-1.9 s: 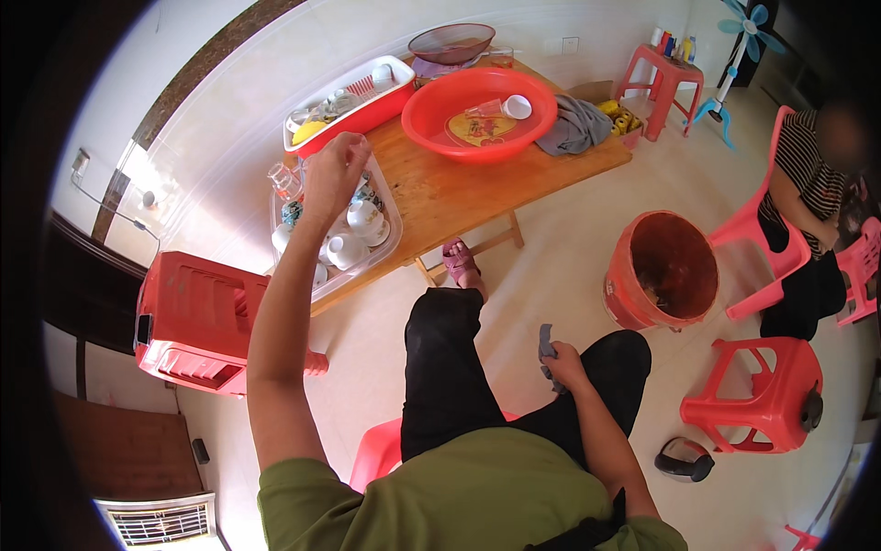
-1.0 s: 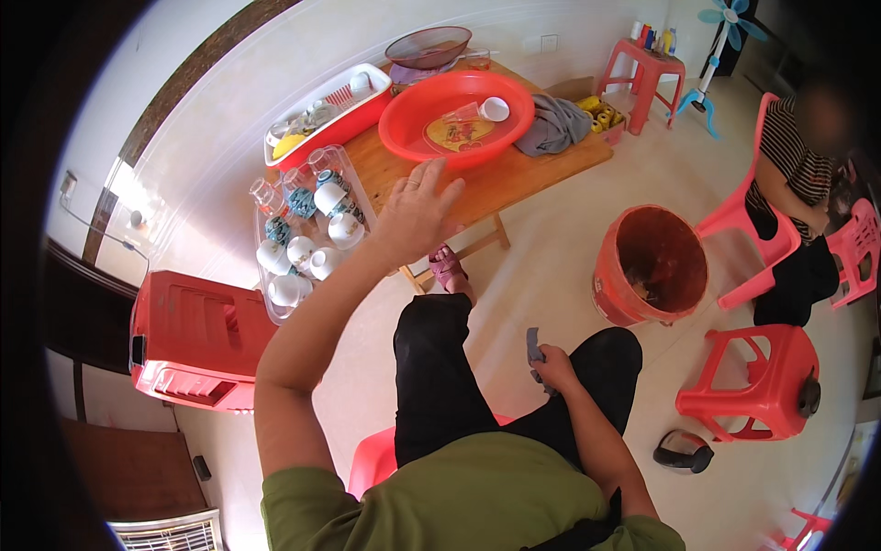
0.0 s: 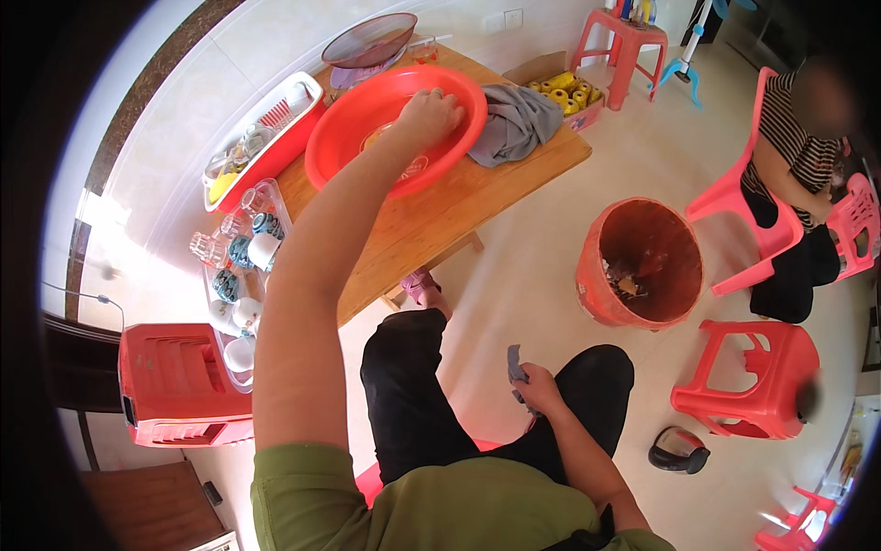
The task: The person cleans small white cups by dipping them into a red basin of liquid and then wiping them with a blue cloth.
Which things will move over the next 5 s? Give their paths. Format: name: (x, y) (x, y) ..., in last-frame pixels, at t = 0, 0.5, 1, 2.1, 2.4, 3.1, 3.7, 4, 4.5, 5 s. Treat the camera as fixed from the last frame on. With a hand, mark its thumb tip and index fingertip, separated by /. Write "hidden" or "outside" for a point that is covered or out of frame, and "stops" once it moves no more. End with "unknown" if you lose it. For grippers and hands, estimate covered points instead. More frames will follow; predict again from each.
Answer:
small white ceramic cup: (453, 110) (404, 143) (401, 146) (396, 147) (399, 146) (402, 153) (405, 158) (408, 164) (377, 126) (374, 148)
left hand: (447, 120)/(450, 111) (399, 125)/(398, 123) (393, 136)/(390, 135) (384, 148)/(389, 142) (384, 149)/(393, 140) (374, 139)/(368, 130) (402, 158)/(401, 150) (408, 177)/(417, 161) (384, 150)/(387, 112) (376, 166)/(374, 128)

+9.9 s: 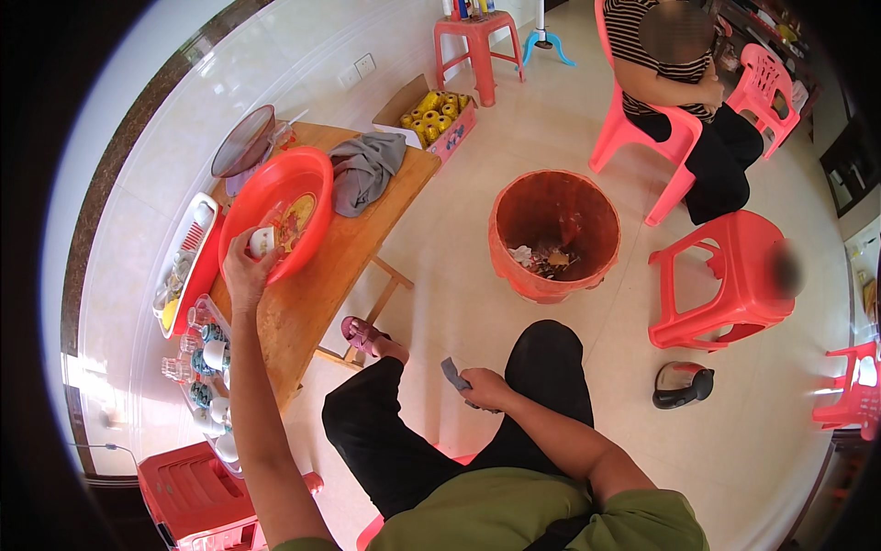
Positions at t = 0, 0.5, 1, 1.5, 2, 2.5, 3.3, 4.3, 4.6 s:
small white ceramic cup: (262, 242) (261, 240) (261, 240) (261, 241) (262, 241) (261, 241) (262, 237) (285, 269) (370, 302)
small blue-grey cloth: (456, 376) (456, 377) (455, 377) (455, 378) (456, 378) (455, 378) (462, 379) (452, 367) (384, 353)
left hand: (277, 249)/(257, 231) (276, 249)/(257, 230) (277, 248)/(256, 230) (276, 248)/(256, 230) (276, 248)/(257, 230) (276, 248)/(257, 230) (275, 244)/(255, 227) (250, 269)/(283, 247) (344, 307)/(379, 291)
right hand: (465, 390)/(468, 391) (464, 390)/(467, 390) (464, 390)/(467, 391) (466, 390)/(466, 391) (467, 390)/(466, 391) (467, 391)/(466, 392) (465, 389)/(469, 389) (455, 384)/(451, 375) (391, 373)/(389, 330)

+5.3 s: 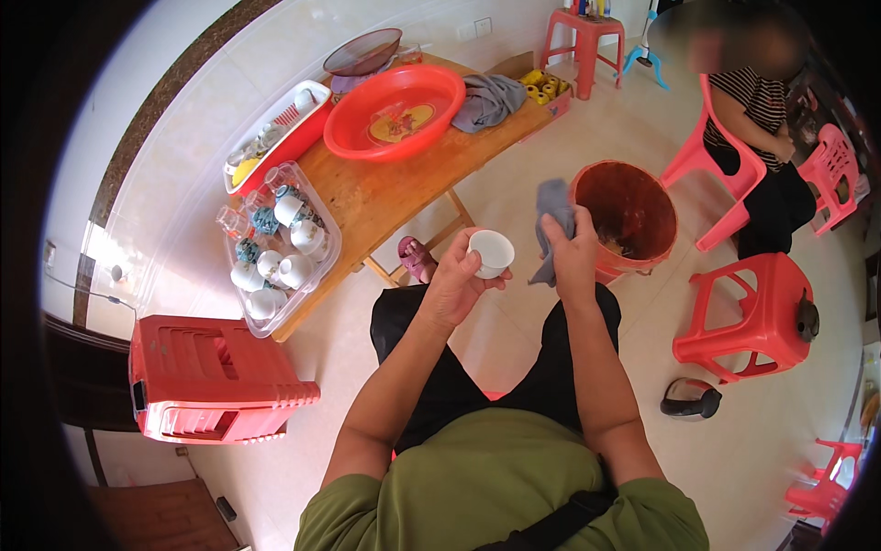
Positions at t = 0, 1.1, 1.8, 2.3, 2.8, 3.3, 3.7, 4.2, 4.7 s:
small white ceramic cup: (489, 253) (483, 289) (519, 293) (514, 285) (511, 287) (500, 290) (504, 291) (509, 292) (514, 306)
small blue-grey cloth: (553, 229) (511, 334) (515, 333) (516, 329) (502, 322) (497, 322) (497, 293) (520, 285) (522, 286)
left hand: (468, 248)/(496, 234) (500, 299)/(488, 269) (513, 287)/(519, 282) (501, 275)/(512, 280) (500, 269)/(511, 278) (491, 262)/(504, 278) (470, 251)/(508, 268) (528, 297)/(503, 288) (516, 289)/(504, 280)
right hand: (547, 217)/(551, 212) (502, 329)/(489, 294) (518, 320)/(518, 300) (517, 321)/(514, 298) (506, 323)/(502, 300) (518, 316)/(506, 291) (515, 305)/(512, 261) (505, 294)/(510, 274) (507, 295)/(511, 276)

